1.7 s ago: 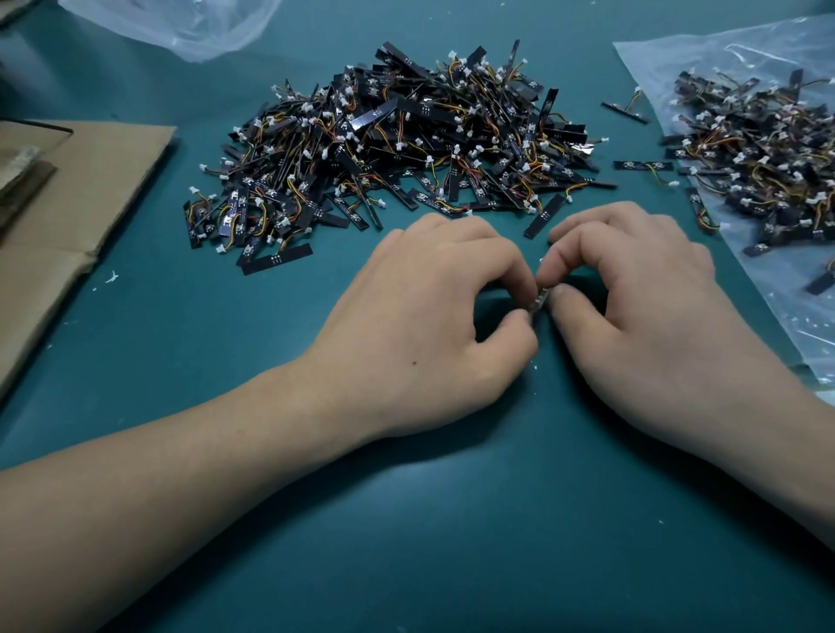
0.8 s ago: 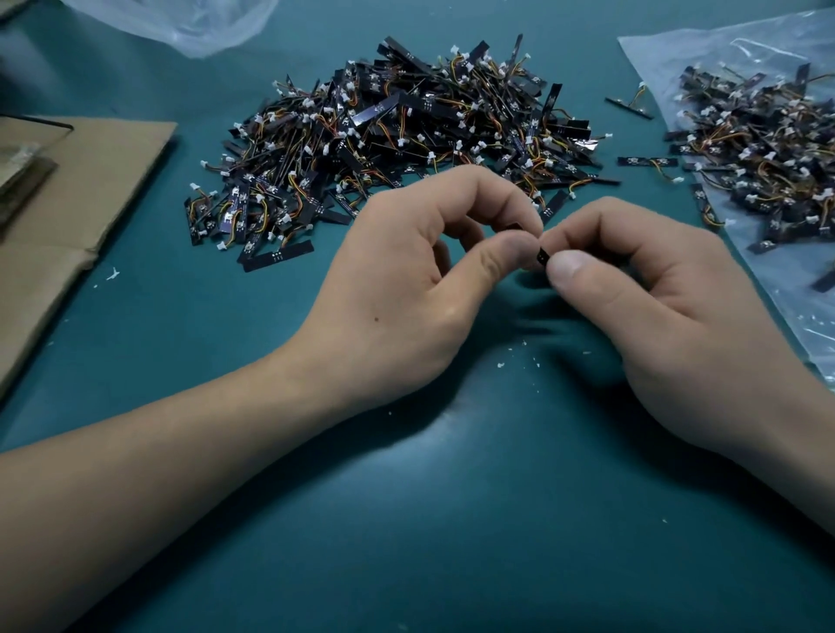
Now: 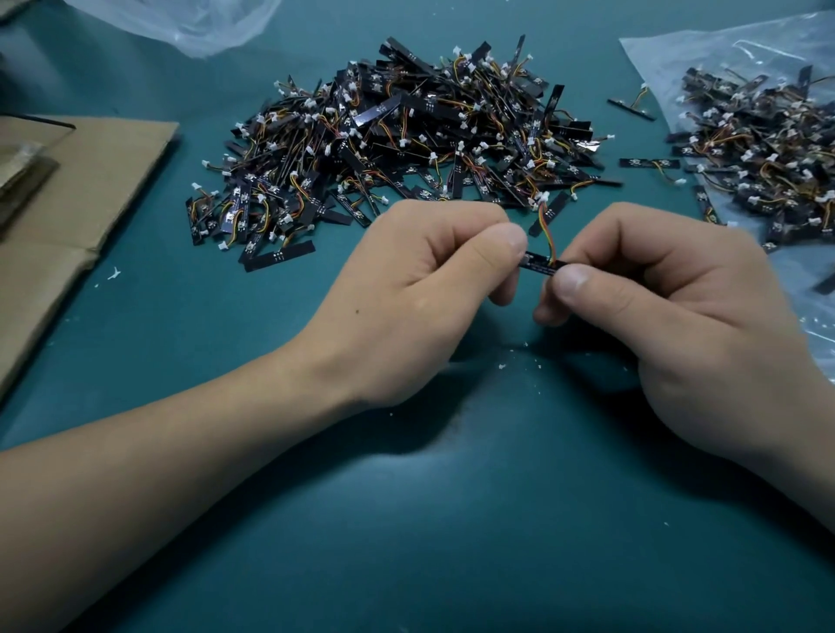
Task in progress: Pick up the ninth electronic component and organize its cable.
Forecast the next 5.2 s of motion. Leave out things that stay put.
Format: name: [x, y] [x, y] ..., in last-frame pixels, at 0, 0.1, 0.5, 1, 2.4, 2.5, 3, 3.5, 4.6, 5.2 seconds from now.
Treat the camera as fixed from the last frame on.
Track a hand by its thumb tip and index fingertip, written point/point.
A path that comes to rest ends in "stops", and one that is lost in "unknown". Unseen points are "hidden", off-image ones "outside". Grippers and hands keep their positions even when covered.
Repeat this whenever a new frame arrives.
black circuit strip with cable: [541, 265] [549, 268] [544, 275] [549, 275] [552, 290] [548, 289] [547, 296] [545, 304] hidden hidden
black circuit strip with cable: [551, 211] [551, 211] [551, 211] [551, 211] [551, 211] [551, 211] [551, 211] [551, 211] hidden [545, 268]
left hand: [510, 231]/[492, 303] [517, 253]/[495, 309] [507, 252]/[476, 308] [504, 261]/[487, 312] [521, 281]/[516, 327] [510, 281]/[498, 329] [512, 290]/[521, 332] [513, 296]/[473, 338] [500, 238]/[514, 266] [480, 216]/[505, 244]
right hand: [560, 270]/[558, 297] [565, 274]/[560, 299] [566, 271]/[548, 305] [574, 269]/[558, 309] [571, 287]/[556, 314] [568, 288]/[552, 317] [571, 296]/[544, 319] [565, 304]/[563, 343] [514, 305]/[518, 196] [538, 308]/[549, 255]

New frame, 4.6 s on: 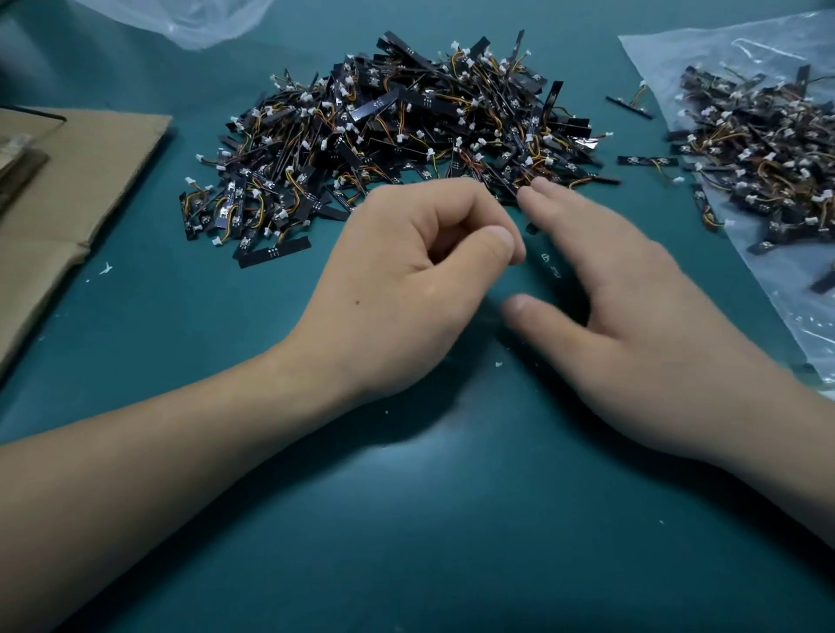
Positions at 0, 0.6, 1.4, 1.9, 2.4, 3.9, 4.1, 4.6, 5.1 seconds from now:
black circuit strip with cable: hidden [543, 266] [558, 254] [552, 253] [549, 297] [558, 260] [553, 258] [560, 273] [555, 283]
left hand: [498, 235]/[512, 264] [477, 214]/[502, 242] [559, 260]/[530, 248] [518, 252]/[523, 268] [541, 264]/[527, 290] [522, 248]/[525, 297] [511, 248]/[515, 296] [524, 263]/[524, 318] [532, 286]/[524, 331]
right hand: [511, 303]/[515, 194] [535, 306]/[547, 253] [585, 243]/[572, 268] [580, 243]/[571, 293] [571, 279]/[569, 330] [579, 263]/[549, 308] [576, 261]/[531, 295] [582, 275]/[556, 321] [582, 267]/[567, 335]

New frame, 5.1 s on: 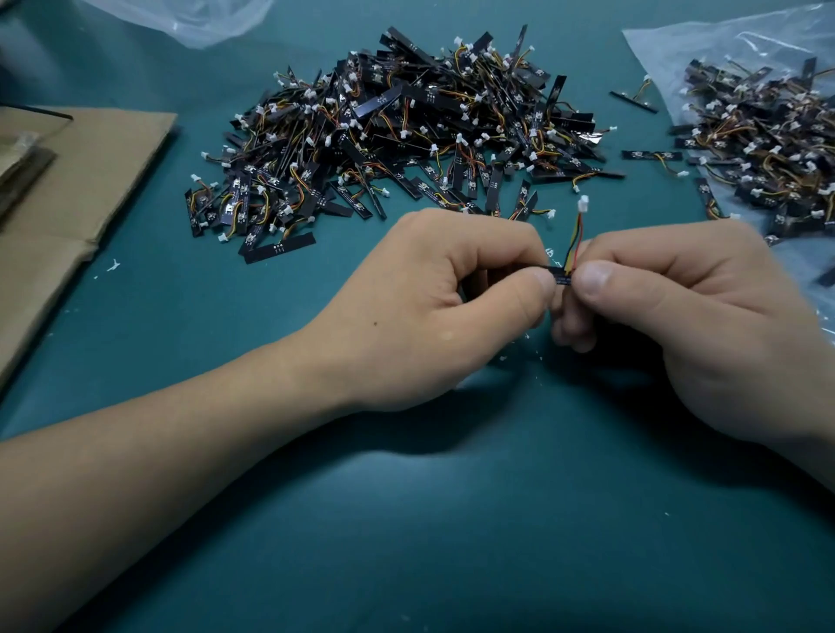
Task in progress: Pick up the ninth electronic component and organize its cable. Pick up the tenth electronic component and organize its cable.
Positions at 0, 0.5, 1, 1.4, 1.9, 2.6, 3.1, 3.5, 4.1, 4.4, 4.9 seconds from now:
black circuit strip with cable: [560, 275] [561, 282] [565, 286] [560, 291] [557, 293] hidden hidden hidden hidden hidden hidden
black circuit strip with cable: hidden hidden hidden hidden hidden hidden hidden [556, 227] [555, 229] [557, 238] [559, 245]
left hand: [536, 279]/[529, 324] [543, 274]/[526, 333] [538, 272]/[524, 336] [524, 285]/[518, 339] [518, 288]/[493, 339] [477, 209]/[507, 196] [512, 262]/[532, 207] [508, 232]/[522, 227] [527, 225]/[541, 213] [538, 232]/[534, 253] [530, 233]/[528, 248]
right hand: [586, 259]/[572, 327] [570, 244]/[568, 330] [573, 234]/[579, 330] [562, 238]/[596, 340] [570, 252]/[580, 348] [583, 232]/[561, 183] [565, 258]/[552, 219] [561, 246]/[557, 241] [575, 235]/[560, 268] [579, 233]/[554, 294] [579, 236]/[557, 302]

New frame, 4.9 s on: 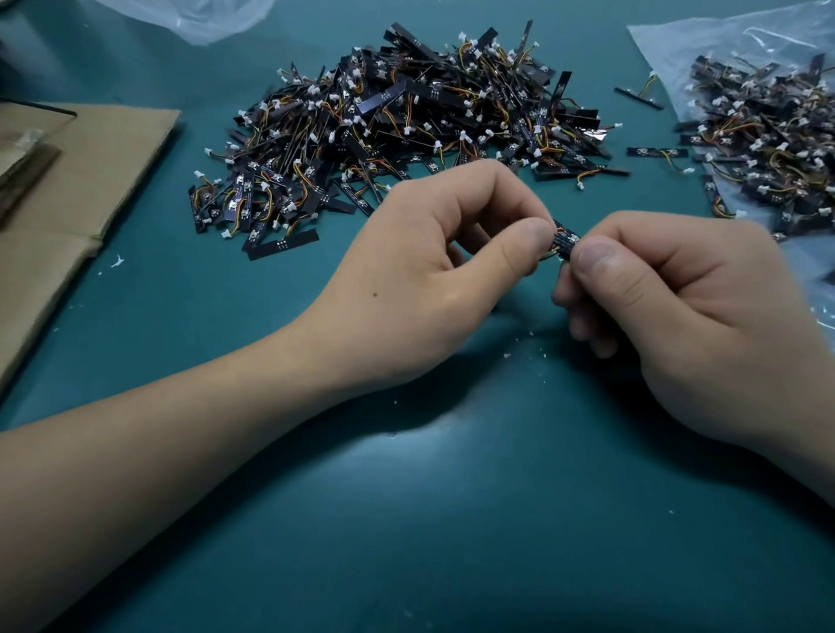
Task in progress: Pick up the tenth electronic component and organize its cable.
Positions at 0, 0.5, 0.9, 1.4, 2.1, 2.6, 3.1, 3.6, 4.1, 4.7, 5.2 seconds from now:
black circuit strip with cable: [564, 243] [568, 257] [558, 265] [559, 262] [561, 268] [563, 265] [571, 260] [577, 279] [570, 289] [552, 296] hidden
left hand: [534, 230]/[532, 246] [538, 239]/[513, 276] [527, 249]/[498, 283] [527, 246]/[510, 283] [525, 248]/[510, 282] [523, 249]/[509, 286] [531, 246]/[528, 278] [536, 259]/[525, 294] [530, 278]/[510, 307] [518, 285]/[481, 308] [512, 282]/[492, 244]
right hand: [584, 234]/[562, 300] [583, 258]/[559, 304] [570, 271]/[558, 321] [572, 272]/[565, 323] [579, 272]/[568, 319] [580, 271]/[579, 330] [587, 261]/[583, 318] [591, 279]/[593, 330] [584, 290]/[600, 349] [570, 302]/[600, 361] [605, 218]/[570, 207]

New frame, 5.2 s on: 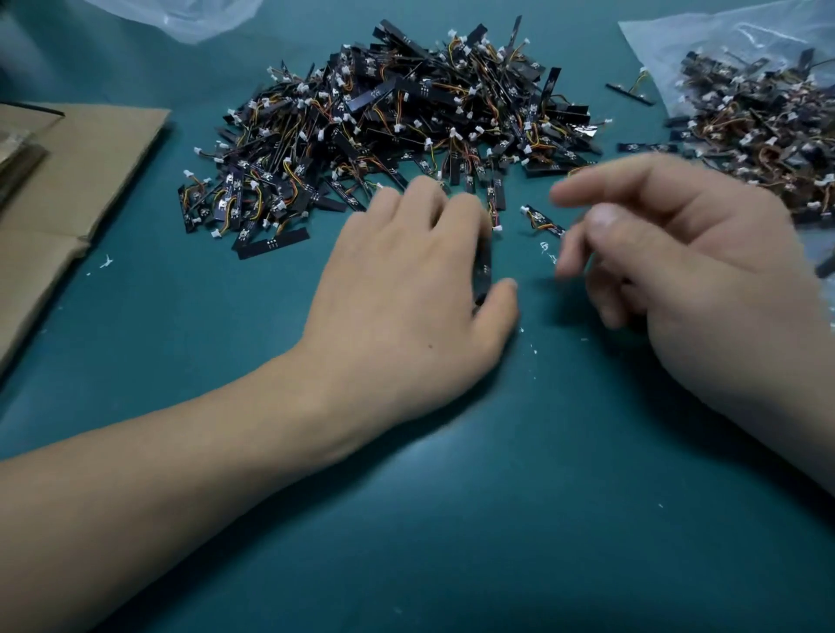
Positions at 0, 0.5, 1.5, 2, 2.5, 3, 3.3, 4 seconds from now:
black circuit strip with cable: [483, 271] [531, 247] [541, 240] [538, 236] [555, 231] [547, 252] [544, 257] [548, 249]
left hand: [504, 278]/[484, 241] [502, 238]/[510, 209] [508, 230]/[509, 278] [504, 201]/[511, 263] [511, 197]/[523, 277] [522, 239]/[510, 273] [517, 239]/[498, 278] [524, 231]/[509, 262]
right hand: [594, 213]/[559, 203] [541, 261]/[540, 233] [566, 247]/[544, 290] [549, 250]/[526, 293] [571, 237]/[554, 296] [566, 255]/[537, 306] [564, 263]/[538, 313] [570, 251]/[547, 303]

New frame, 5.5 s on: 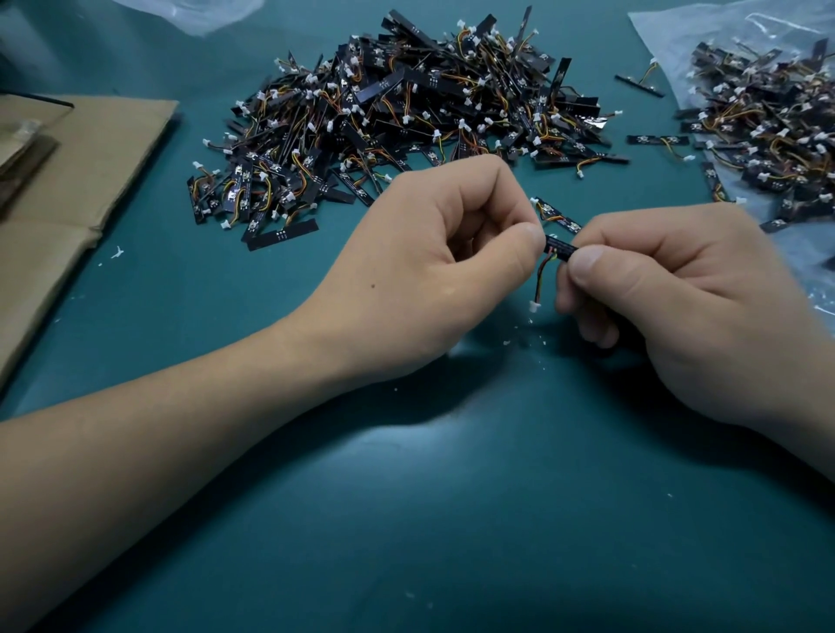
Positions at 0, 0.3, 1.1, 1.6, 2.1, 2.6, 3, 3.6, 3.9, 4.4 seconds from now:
black circuit strip with cable: [558, 247] [555, 243] [562, 265] [552, 260] hidden hidden hidden hidden hidden hidden
black circuit strip with cable: [560, 217] [560, 217] [560, 217] [560, 217] [560, 217] [556, 242] [557, 258] [562, 226] stops
left hand: [529, 238]/[521, 257] [529, 233]/[522, 253] [533, 252]/[517, 277] [521, 248]/[511, 270] [470, 194]/[497, 191] [472, 243]/[521, 196] [489, 227]/[524, 210] [503, 222]/[493, 266] [520, 214]/[500, 276] [521, 225]/[495, 288]
right hand: [571, 254]/[570, 311] [571, 253]/[575, 314] [579, 268]/[598, 329] [572, 264]/[590, 326] [576, 224]/[566, 152] [563, 262]/[525, 236] [566, 261]/[551, 253] [603, 198]/[553, 200] [590, 206]/[557, 255] [575, 223]/[547, 261]

